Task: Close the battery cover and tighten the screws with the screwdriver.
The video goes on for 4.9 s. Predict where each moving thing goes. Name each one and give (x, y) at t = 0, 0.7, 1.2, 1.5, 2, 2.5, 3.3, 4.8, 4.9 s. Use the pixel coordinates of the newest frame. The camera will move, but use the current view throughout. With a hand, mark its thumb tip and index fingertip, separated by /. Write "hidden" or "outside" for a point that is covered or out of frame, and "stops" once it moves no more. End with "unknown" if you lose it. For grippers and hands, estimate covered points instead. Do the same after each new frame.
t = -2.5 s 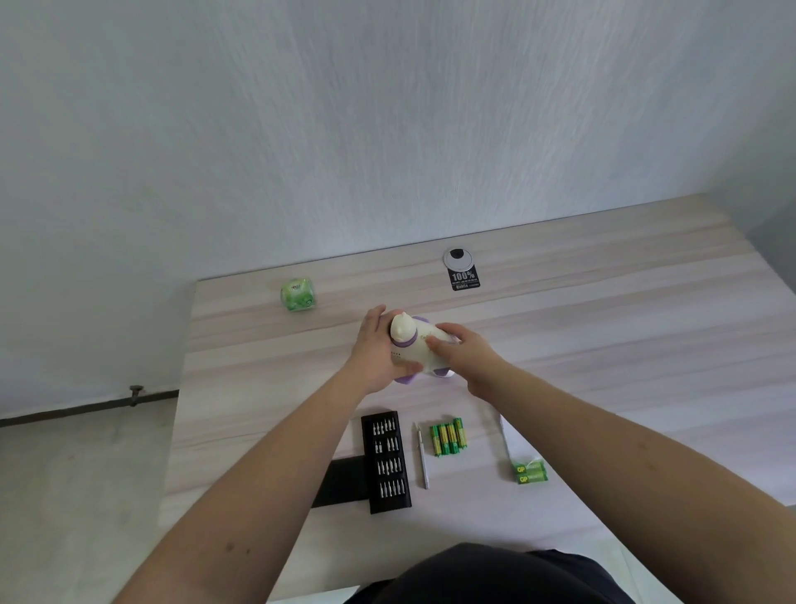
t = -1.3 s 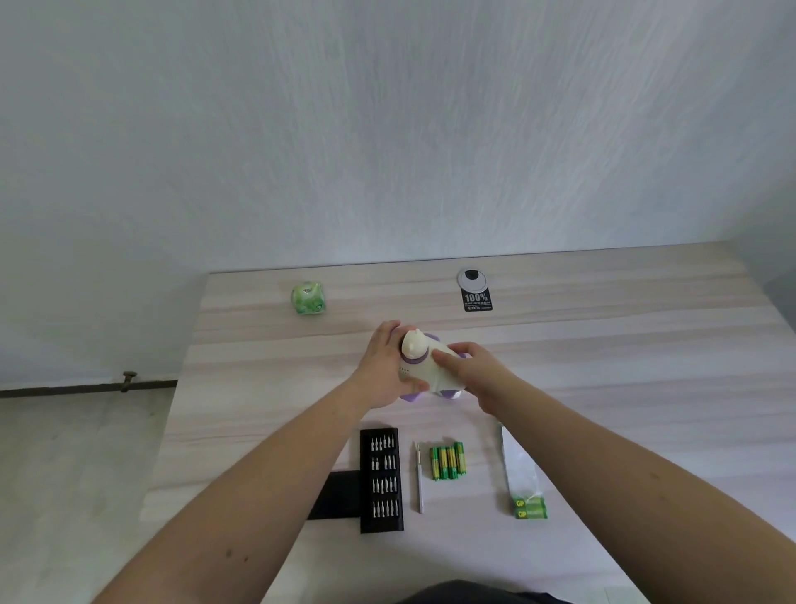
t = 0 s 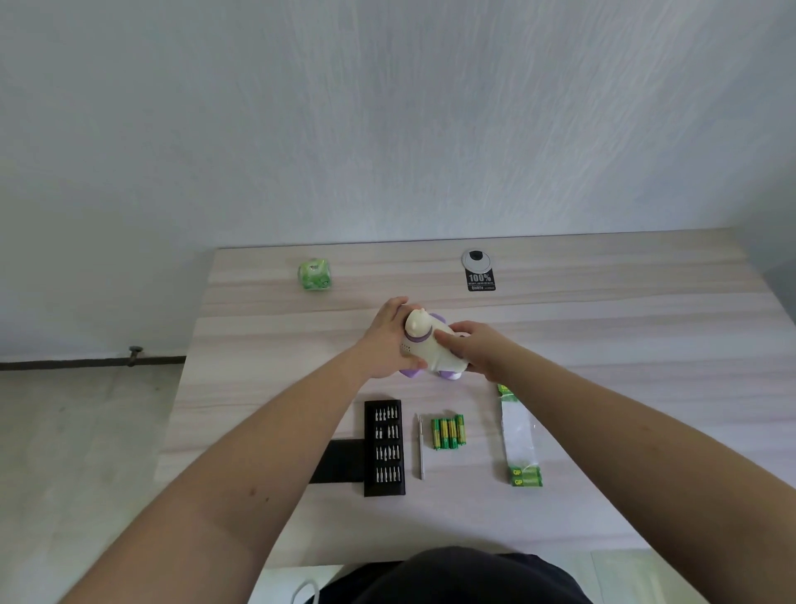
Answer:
left hand: (424, 366)/(415, 308) (425, 366)/(417, 305) (422, 366)/(419, 308) (422, 367)/(419, 309) (423, 364)/(419, 307) (426, 364)/(418, 304) (419, 367)/(392, 295) (414, 430)/(414, 425) (412, 430)/(415, 427)
right hand: (433, 332)/(441, 333) (444, 353)/(443, 333) (439, 369)/(445, 338) (450, 335)/(445, 339) (440, 337)/(444, 343) (433, 344)/(446, 337) (453, 411)/(450, 419) (432, 466)/(434, 477) (433, 463)/(434, 473)

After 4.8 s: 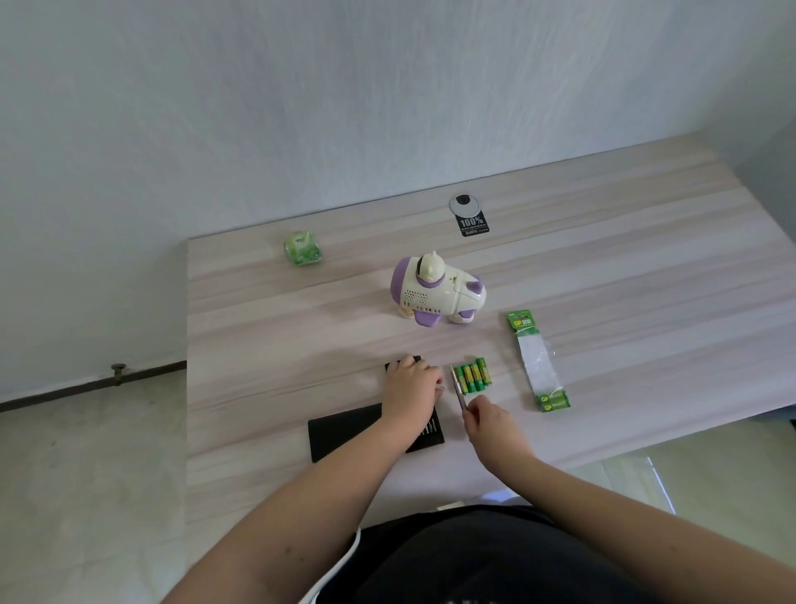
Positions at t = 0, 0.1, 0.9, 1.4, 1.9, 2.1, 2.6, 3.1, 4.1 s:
silver screwdriver: (460, 396) (460, 393) (483, 369) (484, 328) (502, 324) (506, 323) (518, 326) (520, 324) (520, 299)
left hand: (442, 380)/(440, 376) (439, 381)/(440, 378) (444, 361)/(444, 361) (438, 299)/(443, 296) (448, 281)/(462, 283) (458, 283)/(477, 284) (475, 289)/(506, 292) (479, 285)/(508, 290) (463, 272)/(479, 272)
right hand: (466, 410)/(469, 420) (467, 407)/(470, 416) (495, 385)/(493, 389) (501, 352)/(502, 351) (521, 353)/(525, 353) (529, 354)/(536, 356) (543, 356)/(549, 360) (542, 354)/(551, 355) (516, 301)/(503, 289)

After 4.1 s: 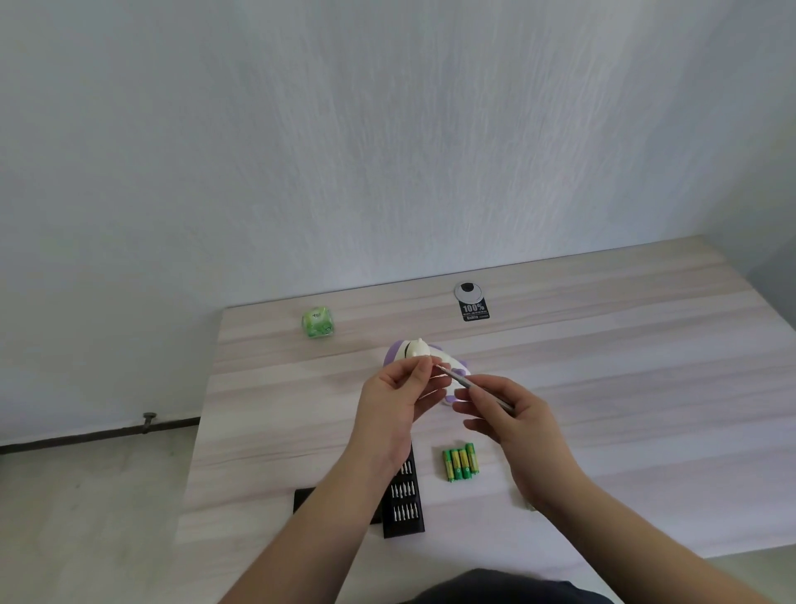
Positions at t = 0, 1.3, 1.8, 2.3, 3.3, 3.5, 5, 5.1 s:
silver screwdriver: (479, 390) (483, 381) (484, 382) (481, 386) (490, 382) (492, 381) (467, 364) (467, 364)
left hand: (427, 362)/(441, 363) (425, 347)/(441, 358) (430, 347)/(449, 359) (430, 351)/(445, 364) (409, 349)/(431, 356) (394, 347)/(403, 350) (446, 375)/(407, 339) (446, 375)/(406, 339)
right hand: (474, 392)/(464, 379) (472, 386)/(469, 374) (475, 385)/(469, 377) (469, 391)/(469, 379) (480, 385)/(477, 376) (484, 387)/(480, 378) (459, 364)/(464, 369) (458, 364)/(464, 369)

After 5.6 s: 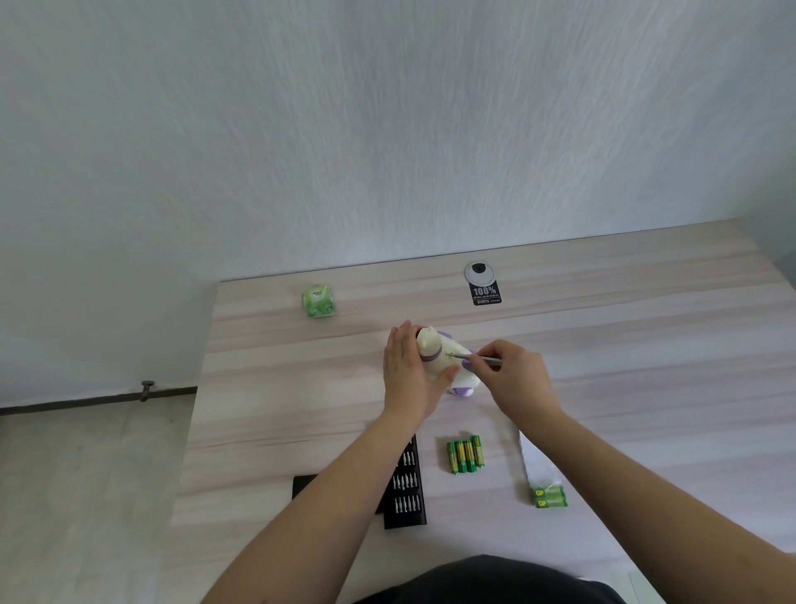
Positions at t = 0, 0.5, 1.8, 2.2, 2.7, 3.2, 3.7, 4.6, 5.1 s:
silver screwdriver: (478, 359) (472, 347) (446, 345) (447, 347) (448, 348) (450, 346) (447, 348) stops
left hand: (455, 368)/(414, 327) (453, 365)/(411, 324) (454, 366)/(425, 332) stops
right hand: (470, 358)/(475, 364) (471, 347)/(472, 345) (461, 344)/(466, 342) (452, 337)/(462, 335) (479, 354)/(465, 350) (464, 337)/(459, 332) (461, 349)/(454, 333) (458, 338)/(464, 338) (474, 343)/(467, 341)

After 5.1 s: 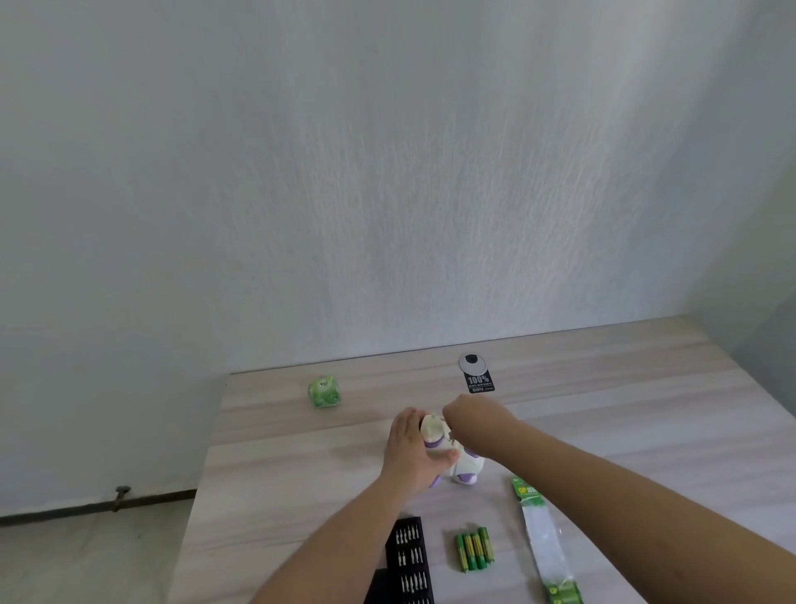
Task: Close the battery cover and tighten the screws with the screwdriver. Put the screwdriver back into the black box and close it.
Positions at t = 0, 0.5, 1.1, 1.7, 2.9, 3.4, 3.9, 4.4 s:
silver screwdriver: (451, 435) (455, 434) (465, 440) (476, 447) (433, 503) (401, 514) (385, 600) (392, 591)
left hand: (458, 449)/(431, 417) (458, 449)/(432, 417) (461, 449)/(430, 418) (461, 457)/(425, 416) (441, 482)/(440, 474) (411, 514)/(411, 507) (374, 560)/(375, 562) (394, 557)/(389, 560)
right hand: (475, 425)/(468, 423) (477, 435)/(468, 422) (467, 426)/(475, 432) (489, 462)/(477, 461) (448, 466)/(443, 471) (418, 478)/(418, 486) (426, 545)/(422, 544) (416, 555)/(420, 554)

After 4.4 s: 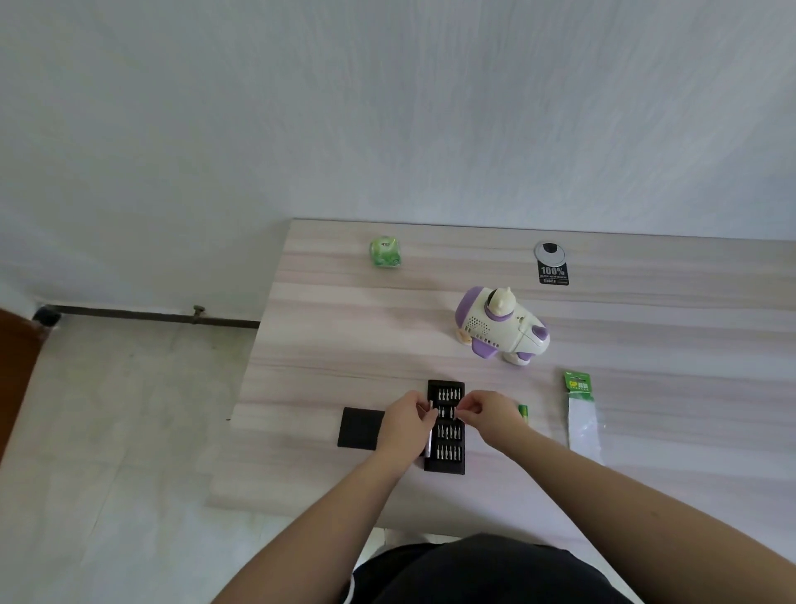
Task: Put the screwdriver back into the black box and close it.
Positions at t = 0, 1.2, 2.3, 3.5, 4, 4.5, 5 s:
silver screwdriver: (429, 433) (431, 408) hidden (432, 425) (432, 424) (432, 423) (432, 414)
left hand: (436, 408)/(430, 410) (431, 404)/(428, 402) (444, 415)/(426, 398) (448, 442)/(434, 377) (449, 443)/(434, 379) (447, 440)/(435, 377) (442, 438)/(433, 377)
right hand: (457, 411)/(460, 412) (458, 408)/(458, 407) (454, 397)/(454, 396) (472, 476)/(455, 430) (463, 465)/(455, 425) (462, 450)/(448, 403) (477, 423)/(466, 400)

